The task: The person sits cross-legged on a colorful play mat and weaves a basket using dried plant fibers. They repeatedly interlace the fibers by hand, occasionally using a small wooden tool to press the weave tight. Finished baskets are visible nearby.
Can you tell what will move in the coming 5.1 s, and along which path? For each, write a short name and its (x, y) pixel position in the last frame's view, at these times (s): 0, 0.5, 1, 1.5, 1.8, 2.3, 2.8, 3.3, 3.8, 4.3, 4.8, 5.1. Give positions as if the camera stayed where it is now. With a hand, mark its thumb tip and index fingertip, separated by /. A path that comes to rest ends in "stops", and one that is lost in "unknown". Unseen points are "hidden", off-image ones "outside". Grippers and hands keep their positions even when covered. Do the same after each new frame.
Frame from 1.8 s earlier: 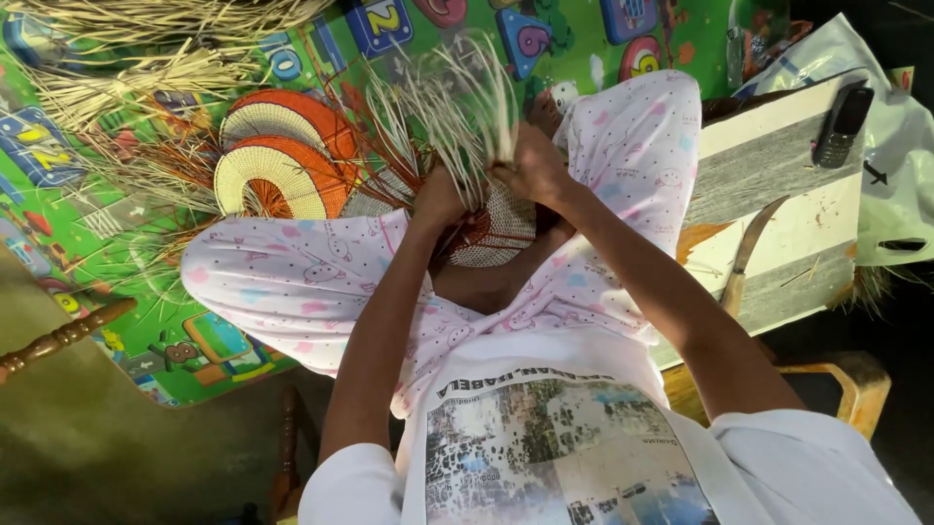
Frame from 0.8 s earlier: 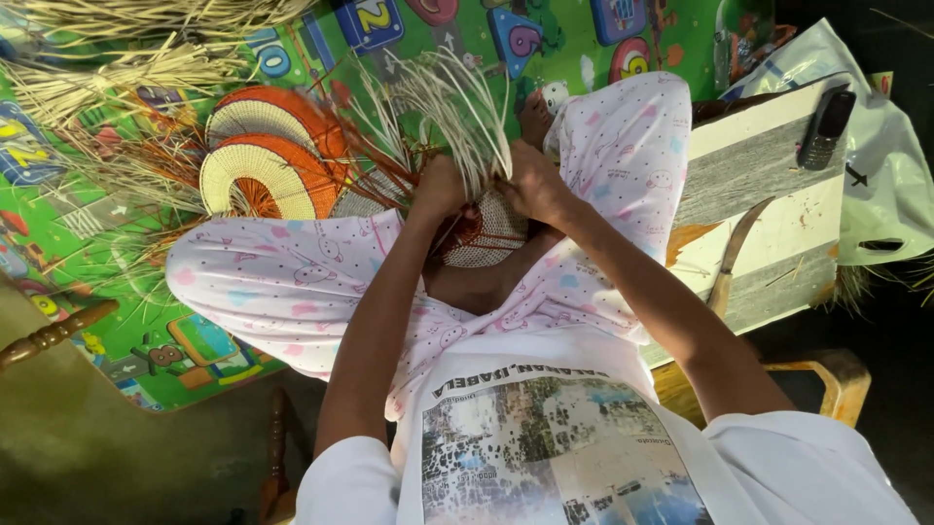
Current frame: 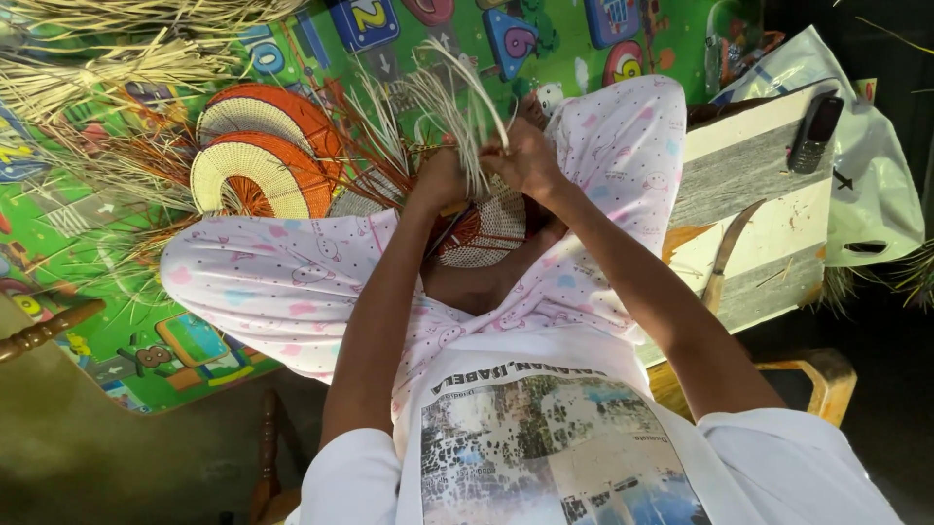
left hand: (483, 179)/(467, 163) (484, 181)/(457, 148) (475, 171)/(466, 175) (472, 176)/(461, 178) (481, 176)/(466, 168) (478, 169)/(470, 163) (475, 181)/(459, 186) (474, 177)/(459, 162) (474, 177)/(459, 169) (462, 171)/(455, 182) (466, 177)/(460, 186) (470, 171)/(457, 181)
right hand: (472, 157)/(486, 154) (491, 184)/(491, 178) (486, 162)/(491, 164) (477, 151)/(486, 148) (493, 180)/(495, 173) (485, 168)/(487, 163) (483, 161)/(492, 156) (493, 162)/(497, 157) (499, 184)/(500, 174) (491, 160)/(498, 162) (489, 145)/(490, 143) (494, 159)/(489, 150)

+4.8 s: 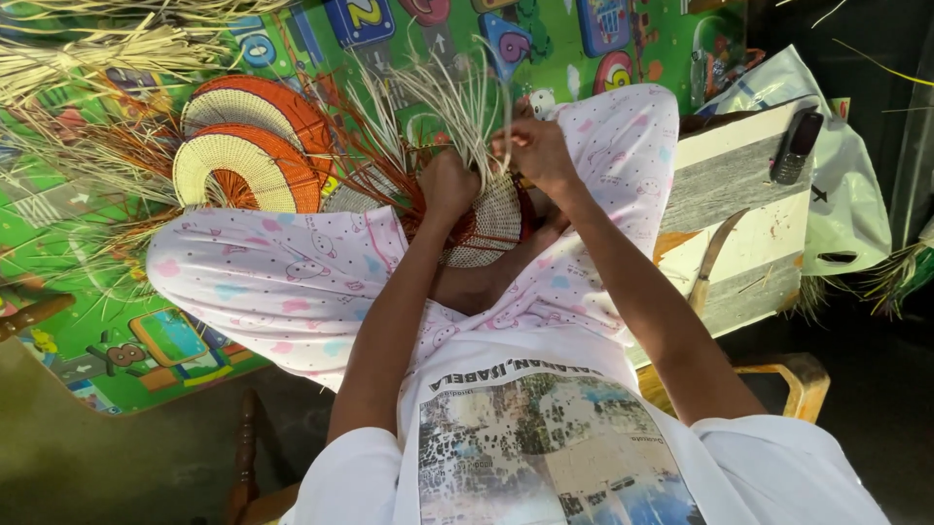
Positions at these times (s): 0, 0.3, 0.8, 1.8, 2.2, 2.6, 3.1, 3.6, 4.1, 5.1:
left hand: (465, 175)/(459, 184) (470, 169)/(457, 178) (399, 62)/(391, 66) (490, 177)/(503, 164) (486, 172)/(506, 152) (492, 163)/(484, 157) (498, 155)/(489, 168) (498, 138)/(494, 146) (508, 149)/(504, 161) (506, 146)/(504, 147)
right hand: (492, 143)/(492, 140) (495, 157)/(491, 148) (525, 128)/(520, 121) (547, 166)/(540, 147) (510, 161)/(504, 161) (507, 149)/(509, 145) (563, 70)/(549, 72) (530, 99)/(534, 107) (492, 177)/(509, 162) (603, 11)/(585, 57)

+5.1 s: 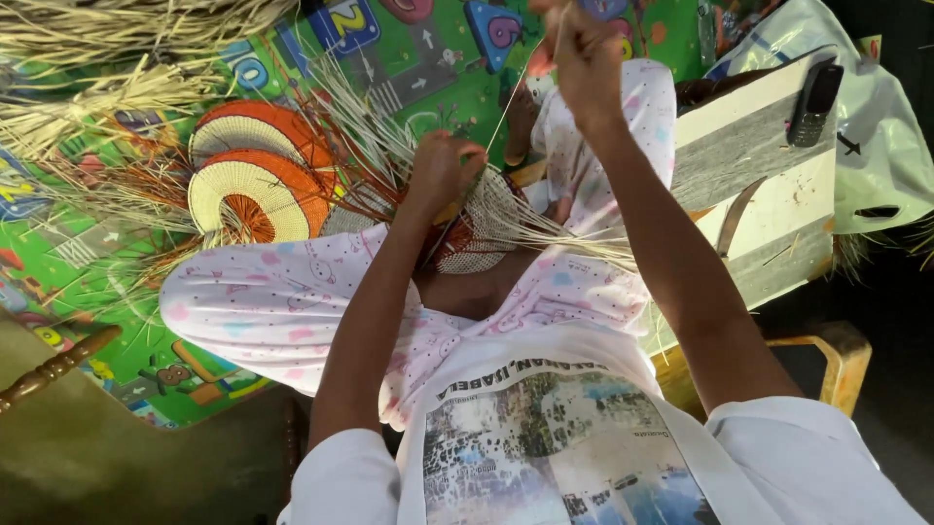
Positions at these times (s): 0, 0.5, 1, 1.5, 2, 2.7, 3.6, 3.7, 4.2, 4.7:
partly woven cream and orange basket with loose fibers: (471, 229) (472, 238) (461, 249) (450, 251) (459, 250) (470, 256) (452, 247) (452, 246) (448, 237) (458, 230)
left hand: (488, 153)/(487, 153) (480, 170)/(470, 172) (437, 256)/(428, 257) (356, 187)/(355, 190) (446, 246)/(438, 256) (280, 283)/(287, 286) (418, 381)/(424, 398) (425, 266)/(429, 275) (433, 189)/(419, 185) (355, 78)/(369, 89)
right hand: (560, 8)/(548, 58) (501, 172)/(480, 164) (447, 219)/(427, 216) (451, 206)/(453, 211) (433, 209)/(424, 206) (459, 277)/(451, 265) (451, 186)/(462, 197) (439, 184)/(439, 188) (413, 154)/(416, 132) (466, 183)/(469, 177)

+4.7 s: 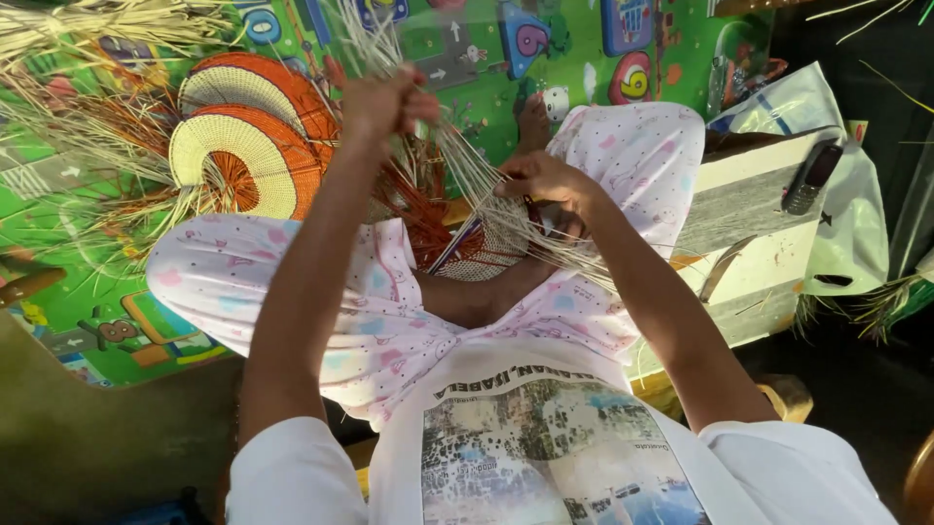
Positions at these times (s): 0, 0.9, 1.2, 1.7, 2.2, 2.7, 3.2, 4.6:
partly woven cream and orange basket with loose fibers: (479, 238) (479, 244) (489, 254) stops
left hand: (407, 64)/(418, 78) (464, 208)/(461, 216) (470, 206)/(475, 211) (476, 218)/(475, 212) (467, 213)/(469, 217) (479, 209)/(471, 221) (472, 210)/(459, 219) (486, 201)/(479, 203)
right hand: (494, 191)/(494, 185) (517, 202)/(497, 162) (572, 98)/(517, 125) (451, 177)/(496, 188) (473, 182)/(480, 180) (479, 193)/(483, 192) (478, 182)/(500, 190) (479, 197)/(499, 201)

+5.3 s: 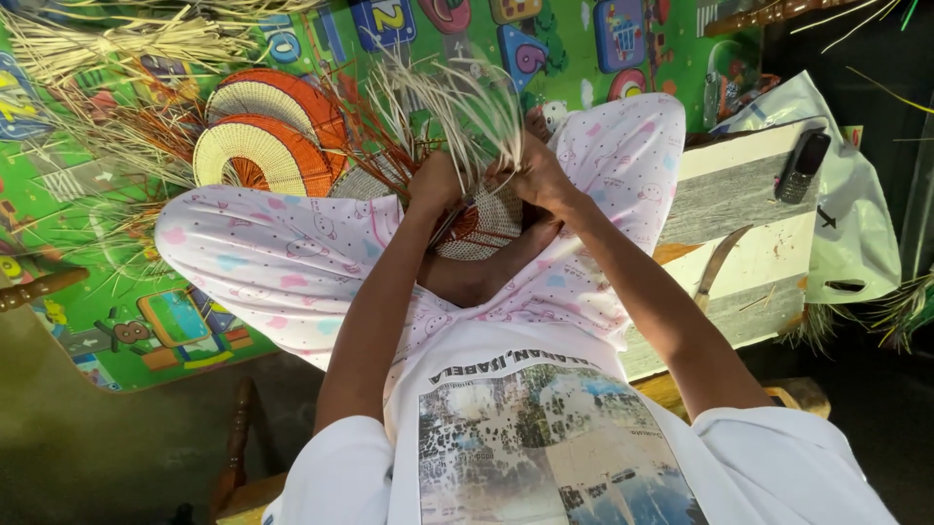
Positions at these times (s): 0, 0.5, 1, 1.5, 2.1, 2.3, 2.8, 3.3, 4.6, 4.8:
left hand: (460, 182)/(449, 191) (458, 182)/(449, 191) (470, 178)/(459, 186) (461, 175)/(453, 181) (476, 168)/(460, 183) (481, 169)/(460, 182) (482, 168)/(458, 184) (464, 184)/(456, 180) (474, 162)/(467, 166) (465, 171)/(466, 168)
right hand: (479, 176)/(486, 168) (474, 159)/(485, 156) (466, 153)/(466, 145) (487, 168)/(489, 159) (498, 154)/(499, 154) (482, 165)/(483, 165) (476, 159)/(489, 154) (493, 177)/(486, 156) (475, 163)/(484, 157) (498, 174)/(494, 161)

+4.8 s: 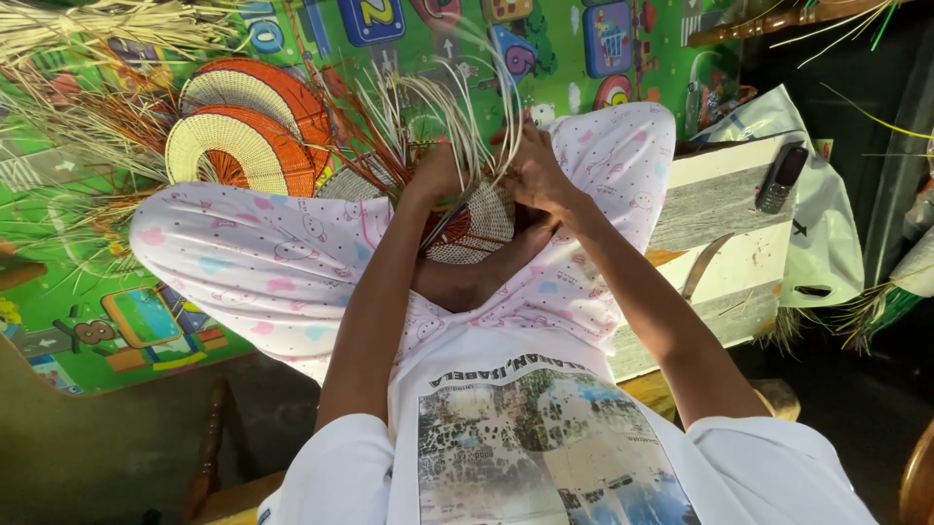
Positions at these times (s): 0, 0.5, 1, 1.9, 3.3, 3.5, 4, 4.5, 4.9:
left hand: (459, 172)/(459, 169) (465, 172)/(461, 175) (463, 175)/(455, 179) (467, 176)/(454, 184) (450, 133)/(442, 157) (434, 116)/(427, 109) (307, 3)/(305, 12) (489, 173)/(500, 156) (491, 168)/(491, 151)
right hand: (493, 177)/(490, 164) (476, 160)/(485, 154) (496, 181)/(497, 170) (486, 181)/(499, 173) (456, 191)/(467, 138) (474, 137)/(476, 127) (665, 292)/(665, 287) (545, 171)/(539, 150) (499, 153)/(493, 150)

